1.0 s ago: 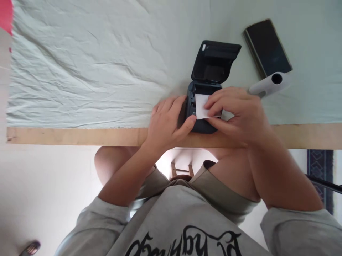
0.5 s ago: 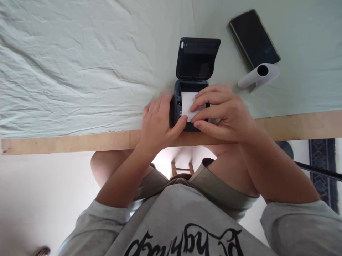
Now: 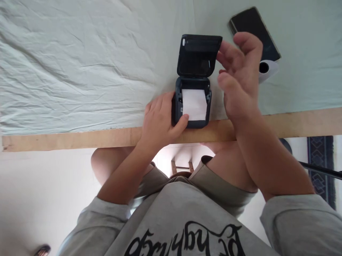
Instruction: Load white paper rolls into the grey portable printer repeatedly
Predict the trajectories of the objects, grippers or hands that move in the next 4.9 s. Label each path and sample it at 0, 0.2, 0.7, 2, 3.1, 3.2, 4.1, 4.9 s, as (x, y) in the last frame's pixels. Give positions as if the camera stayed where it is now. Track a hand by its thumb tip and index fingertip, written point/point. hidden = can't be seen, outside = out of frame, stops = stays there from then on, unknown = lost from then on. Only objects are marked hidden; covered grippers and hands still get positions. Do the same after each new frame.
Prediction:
white paper roll: (194, 103) (194, 103) (194, 103) (194, 103) (194, 103) (194, 103) (196, 96) (228, 86)
left hand: (185, 114)/(176, 95) (185, 114)/(176, 96) (190, 118)/(185, 92) (196, 132)/(176, 93) (183, 118)/(175, 94) (184, 118)/(175, 94) (180, 117)/(178, 93) (182, 115)/(180, 92)
right hand: (218, 79)/(232, 44) (229, 66)/(229, 59) (196, 97)/(196, 78) (201, 114)/(205, 77) (209, 83)/(215, 68) (210, 78)/(217, 63) (201, 96)/(193, 83) (214, 93)/(220, 89)

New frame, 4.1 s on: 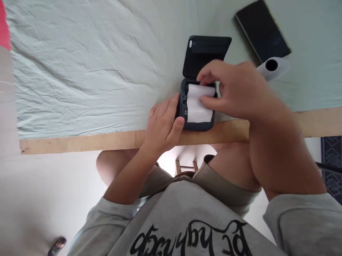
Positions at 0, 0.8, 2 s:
white paper roll: (200, 97) (234, 86) (228, 82)
right hand: (205, 97)/(197, 84) (218, 93)/(225, 89) (251, 85)/(272, 52)

